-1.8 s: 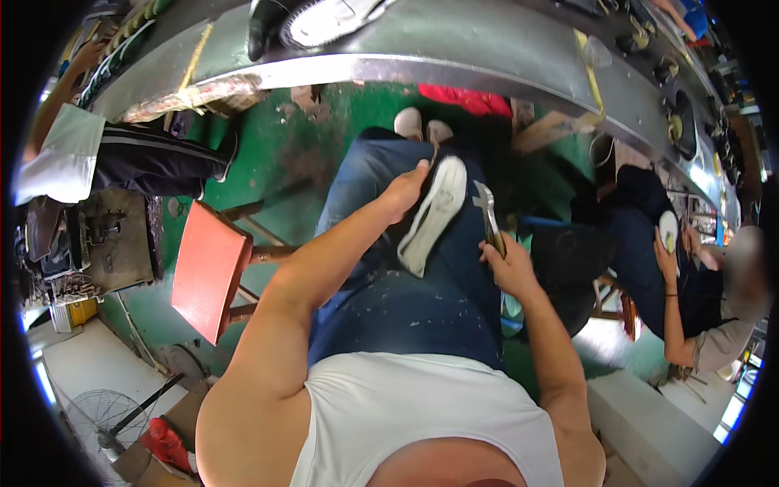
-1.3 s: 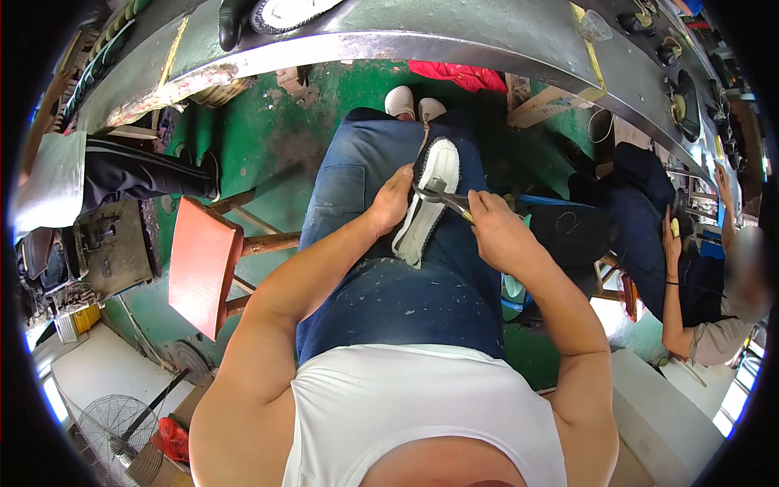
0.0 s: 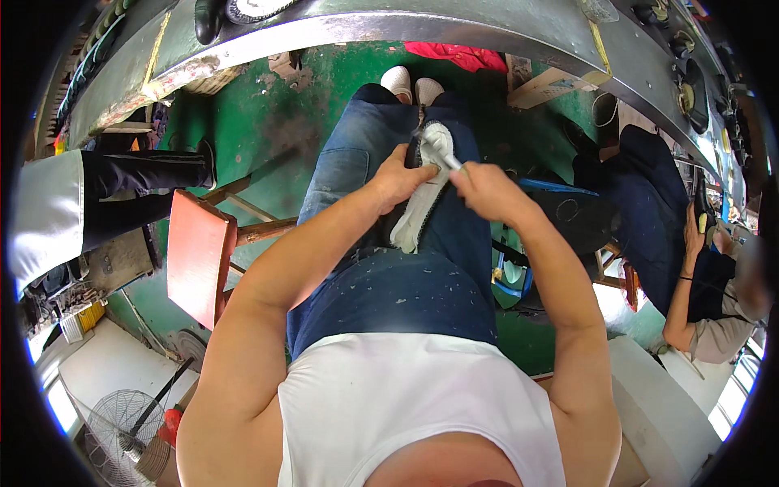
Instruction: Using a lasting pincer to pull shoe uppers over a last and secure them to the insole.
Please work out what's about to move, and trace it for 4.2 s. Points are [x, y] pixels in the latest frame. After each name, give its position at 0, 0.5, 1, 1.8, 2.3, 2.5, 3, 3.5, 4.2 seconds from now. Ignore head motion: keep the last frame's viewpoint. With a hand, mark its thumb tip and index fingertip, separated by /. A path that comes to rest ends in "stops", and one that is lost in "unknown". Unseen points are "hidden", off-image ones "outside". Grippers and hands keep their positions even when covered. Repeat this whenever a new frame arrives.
metal lasting pincer: [448, 158] [442, 220] [459, 226] [480, 204] [475, 190] [479, 187] [473, 188] [481, 194] [425, 181]
black shoe with white insole: [421, 187] [420, 186] [429, 187] [417, 149] outside outside outside hidden hidden
black shoe with white insole: [259, 7] [259, 7] [259, 7] [259, 7] outside outside outside [395, 197] [384, 206]
left hand: [436, 167]/[420, 151] [434, 167]/[423, 152] [419, 211]/[397, 166] [441, 109]/[437, 106] outside outside outside [405, 163]/[398, 113] [391, 155]/[391, 126]
right hand: [461, 171]/[473, 184] [456, 240]/[471, 236] [474, 235]/[479, 256] [485, 214]/[471, 224] [483, 199]/[465, 214] [487, 197]/[467, 212] [482, 196]/[464, 211] [474, 230]/[470, 217] [433, 217]/[434, 212]

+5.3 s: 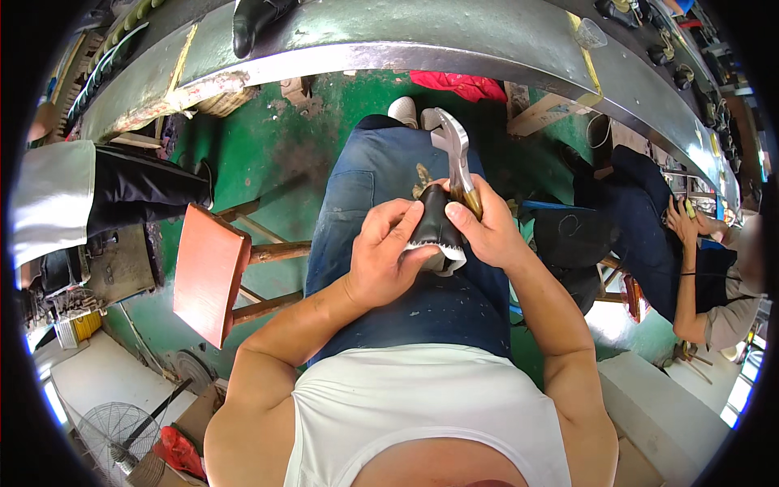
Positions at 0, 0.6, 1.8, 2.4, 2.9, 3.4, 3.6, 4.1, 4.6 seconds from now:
metal lasting pincer: [459, 164] [464, 152] [448, 231] [461, 199] [474, 194] [479, 181] [459, 171] [463, 177] [460, 199]
black shoe with white insole: [436, 229] [429, 209] [434, 206] [440, 200] stops
left hand: [433, 248]/[422, 202] [420, 202]/[414, 195] [407, 194]/[421, 197] [423, 203]/[413, 177] [429, 215]/[429, 180] [429, 213]/[435, 180] [431, 214]/[441, 181] [430, 216]/[442, 186] [425, 226]/[428, 197]
right hand: [447, 205]/[446, 185] [456, 162]/[451, 176] [469, 250]/[473, 239] [485, 219]/[483, 188] [486, 221]/[487, 199] [483, 203]/[484, 196] [470, 191]/[475, 182] [471, 201]/[478, 193] [470, 215]/[480, 212]

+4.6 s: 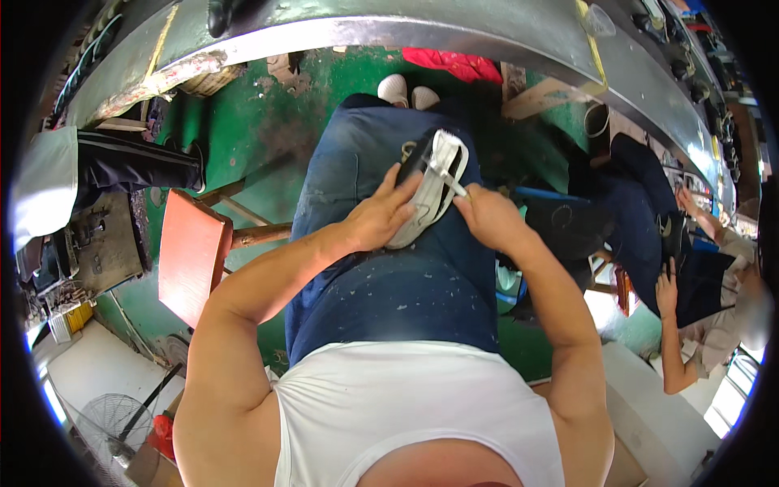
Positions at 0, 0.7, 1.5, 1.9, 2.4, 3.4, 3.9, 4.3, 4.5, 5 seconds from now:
metal lasting pincer: [450, 183] [453, 203] [457, 216] [447, 189] [429, 193] [438, 163] [445, 200] [467, 207] [481, 187] outside
black shoe with white insole: [428, 187] [424, 187] [423, 192] [421, 192] [416, 185] [421, 190] [424, 186] [417, 184] [408, 175] outside
left hand: [412, 210]/[417, 179] [395, 229]/[391, 171] [408, 191]/[407, 174] [401, 175]/[408, 169] [409, 165]/[407, 151] [422, 186]/[395, 155] [412, 223]/[397, 168] [421, 179]/[412, 155] [413, 153]/[417, 145] outside
right hand: [460, 200]/[471, 197] [451, 234]/[455, 229] [468, 244]/[468, 217] [463, 217]/[475, 210] [424, 221]/[426, 220] [450, 187]/[455, 193] [448, 221]/[454, 217] [471, 215]/[463, 230] [485, 204]/[475, 215] [524, 17]/[536, 1]

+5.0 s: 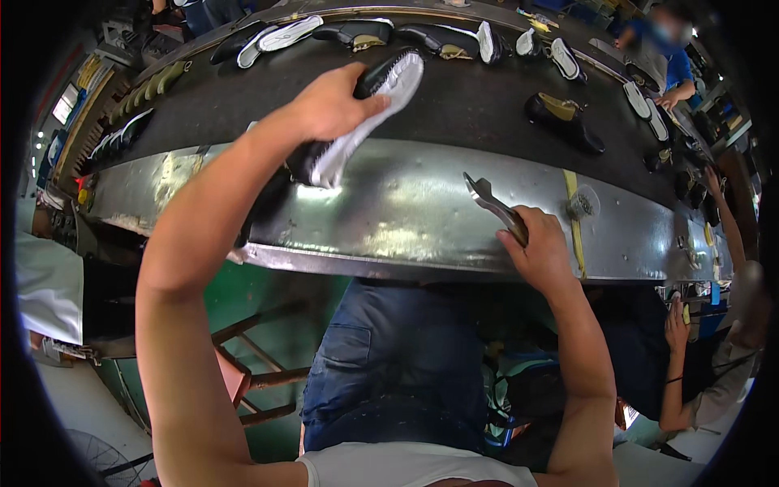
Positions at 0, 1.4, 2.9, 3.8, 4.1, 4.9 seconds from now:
metal lasting pincer: [499, 209] [405, 45] [462, 378] [410, 414] [388, 405] [384, 394]
black shoe with white insole: [358, 119] [303, 77] stops
black shoe with white insole: [355, 34] [361, 42] [389, 380] [364, 403] [360, 406] [351, 400]
left hand: [381, 103]/[361, 73] [342, 52]/[331, 35] [383, 393]/[371, 369] [371, 391]/[371, 348] [351, 385]/[353, 353] [342, 375]/[341, 350]
right hand: [501, 237]/[514, 213] [413, 54]/[426, 51] [449, 382]/[444, 385] [411, 440]/[408, 419] [390, 435]/[384, 422] [403, 419]/[401, 404]

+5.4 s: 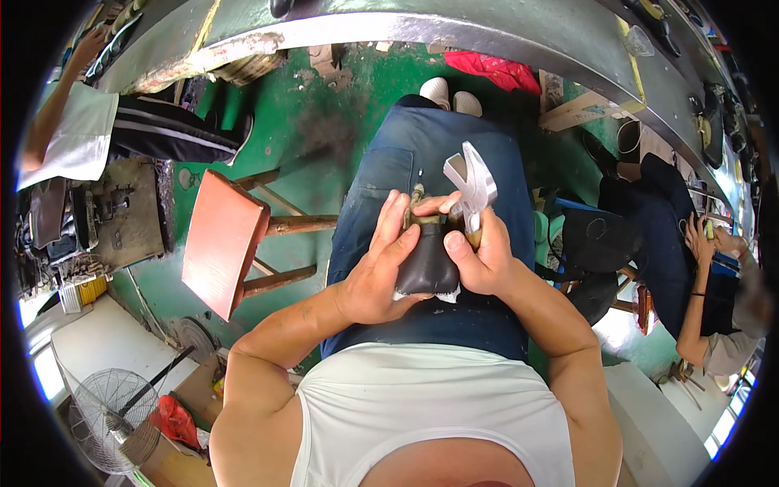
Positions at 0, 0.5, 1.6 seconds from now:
metal lasting pincer: [472, 195] [456, 157] [506, 140]
black shoe with white insole: [427, 253] [428, 230] [457, 196]
left hand: [428, 290]/[425, 226] [433, 265]/[414, 200] [418, 141]/[431, 155]
right hand: [445, 234]/[442, 205] [435, 199]/[438, 177] [484, 207]/[491, 156]

